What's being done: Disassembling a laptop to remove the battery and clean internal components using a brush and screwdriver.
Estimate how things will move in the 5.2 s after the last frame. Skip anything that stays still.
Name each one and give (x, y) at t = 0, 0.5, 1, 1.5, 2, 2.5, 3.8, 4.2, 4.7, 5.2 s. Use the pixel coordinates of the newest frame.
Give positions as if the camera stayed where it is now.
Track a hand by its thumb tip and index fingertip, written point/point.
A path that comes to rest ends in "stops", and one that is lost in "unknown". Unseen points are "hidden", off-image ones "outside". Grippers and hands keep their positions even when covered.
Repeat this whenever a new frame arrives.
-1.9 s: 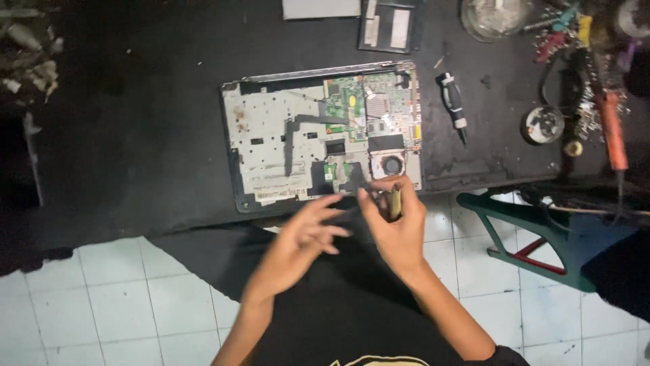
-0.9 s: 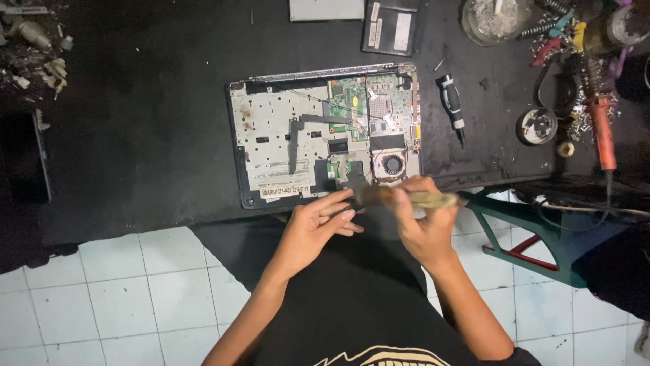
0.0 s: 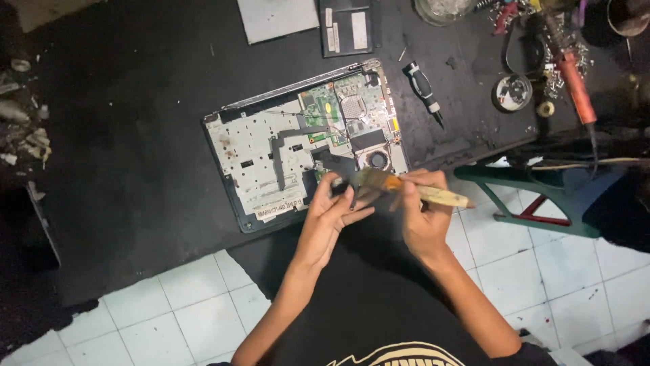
wooden-handled paint brush: (408, 188) (399, 206) (397, 212) (446, 197) (379, 206) (352, 206) (351, 200) (364, 188) (365, 206) (361, 197)
small black speaker module: (339, 168) (362, 161) (360, 170) (349, 173) (326, 175) (331, 173) (318, 177) (308, 182) stops
left hand: (349, 192)/(344, 176) (364, 192)/(366, 174) (358, 200)/(342, 194) (341, 203)/(350, 194) (321, 206)/(313, 182) (286, 188)/(325, 169) (302, 187)/(310, 175) (295, 181)/(304, 182) (292, 184)/(302, 187) (298, 188)/(304, 187)
right hand: (409, 182)/(405, 189) (389, 197)/(391, 189) (381, 202)/(385, 198) (447, 187)/(438, 193) (373, 202)/(371, 197) (340, 195)/(347, 194) (340, 189)/(346, 191) (354, 184)/(354, 188) (349, 193)/(354, 206) (356, 189)/(357, 189)

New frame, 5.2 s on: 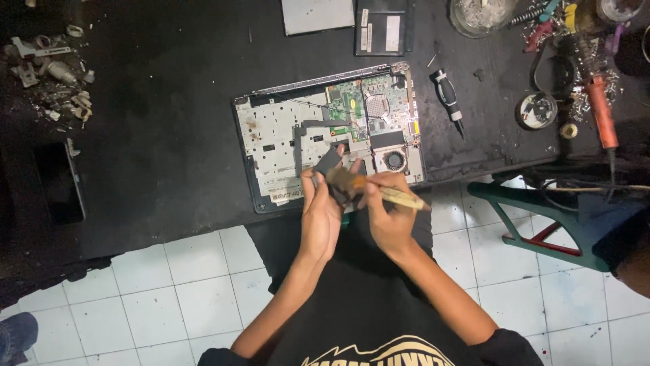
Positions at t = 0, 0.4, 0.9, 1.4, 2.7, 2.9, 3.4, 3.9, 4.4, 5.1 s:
wooden-handled paint brush: (376, 190) (363, 196) (370, 189) (371, 180) (434, 210) (437, 210) (429, 206) (430, 203) (451, 184) (439, 114)
small black speaker module: (327, 164) (330, 163) (334, 169) (326, 168) (320, 138) (319, 136) (317, 132) (304, 121) (178, 89) (227, 58)
L-shaped black speaker with red wire: (302, 129) (302, 129) (302, 129) (302, 129) (302, 129) (302, 129) (302, 129) (295, 123) (157, 58) (203, 52)
left hand: (318, 172)/(323, 172) (339, 188)/(332, 154) (336, 188)/(335, 156) (326, 182)/(329, 149) (308, 137)/(305, 136) (308, 135)/(302, 131) (309, 135)/(302, 121) (291, 129)/(278, 101) (151, 68)/(138, 63) (254, 81)/(254, 78)
right hand: (372, 182)/(373, 182) (355, 186)/(362, 183) (358, 179)/(364, 177) (355, 175)/(360, 172) (437, 194)/(428, 214) (437, 194)/(428, 214) (430, 190)/(422, 209) (431, 188)/(422, 206) (446, 166)/(432, 188) (427, 123)/(455, 115)

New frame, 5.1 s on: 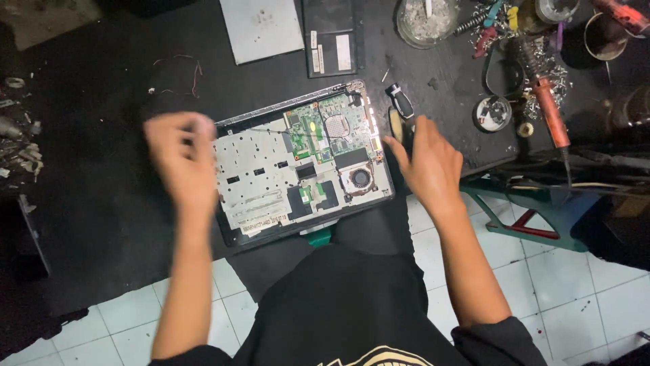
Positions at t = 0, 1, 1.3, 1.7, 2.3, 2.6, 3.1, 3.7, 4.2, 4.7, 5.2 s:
wooden-handled paint brush: (398, 130) (396, 143) stops
black and white screwdriver: (401, 103) (401, 103) (401, 103) (401, 103) (401, 103) (401, 103) (401, 103) (401, 107) (411, 181) (406, 186) (389, 199)
left hand: (204, 122)/(204, 119) (375, 173)/(368, 156) (374, 174)/(369, 158) (374, 173)/(367, 157) (355, 177)/(357, 165) (357, 187)/(353, 166) (353, 179)/(354, 168) stops
right hand: (388, 140)/(414, 129) (380, 159)/(377, 155) (380, 159)/(375, 155) (379, 159)/(374, 155) (372, 162)/(378, 162) (374, 170)/(376, 168) (404, 142)/(413, 139) (410, 126)/(420, 119) (396, 189)/(440, 166) (391, 193)/(424, 177) (381, 198)/(391, 195)

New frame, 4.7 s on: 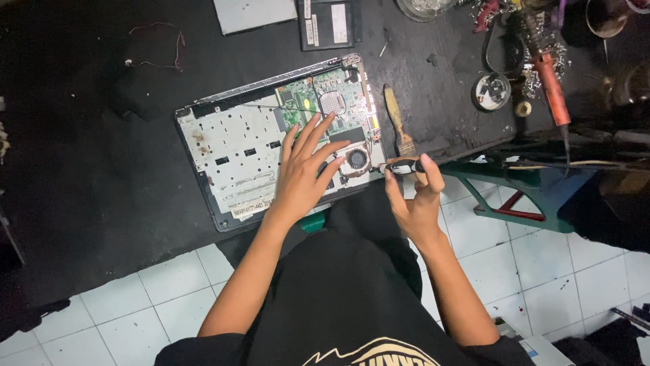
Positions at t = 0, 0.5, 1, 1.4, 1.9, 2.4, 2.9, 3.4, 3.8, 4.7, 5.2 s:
black and white screwdriver: (403, 167) (387, 180) (395, 173) (391, 173) (395, 175) (395, 178) (434, 172) (433, 172) (438, 180) (379, 169) (354, 180)
left hand: (345, 159)/(349, 146) (344, 159)/(350, 145) (344, 160)/(349, 146) (343, 163)/(351, 149) (336, 185)/(344, 171) (346, 192)/(356, 183) (362, 186)/(368, 178) (256, 49)/(260, 50) outside (339, 175)/(347, 153) (339, 175)/(344, 153)
right hand: (387, 174)/(423, 156) (379, 179)/(390, 174) (379, 176)/(413, 160) (379, 175)/(410, 163) (377, 176)/(410, 167) (380, 177)/(417, 165) (404, 179)/(479, 157) (408, 180)/(470, 162) (415, 186)/(472, 169) (366, 177)/(409, 154) (345, 185)/(360, 175)

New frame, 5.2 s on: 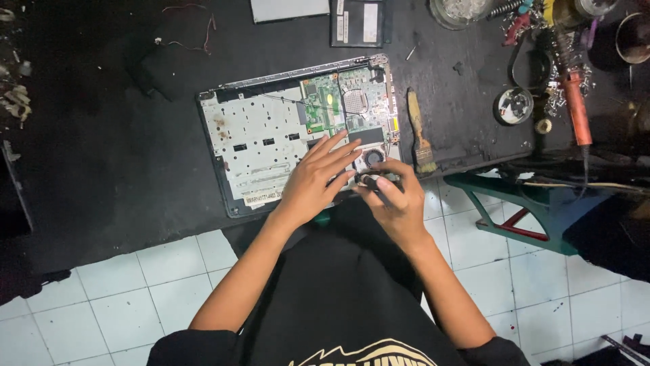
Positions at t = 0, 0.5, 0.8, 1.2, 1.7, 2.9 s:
black and white screwdriver: (372, 180) (366, 182) (367, 184) (373, 180) (373, 183) (428, 168)
right hand: (360, 185)/(379, 175) (366, 186)/(373, 179) (362, 188)/(371, 181) (363, 183)/(381, 169) (362, 187)/(380, 176) (401, 178)/(472, 159)

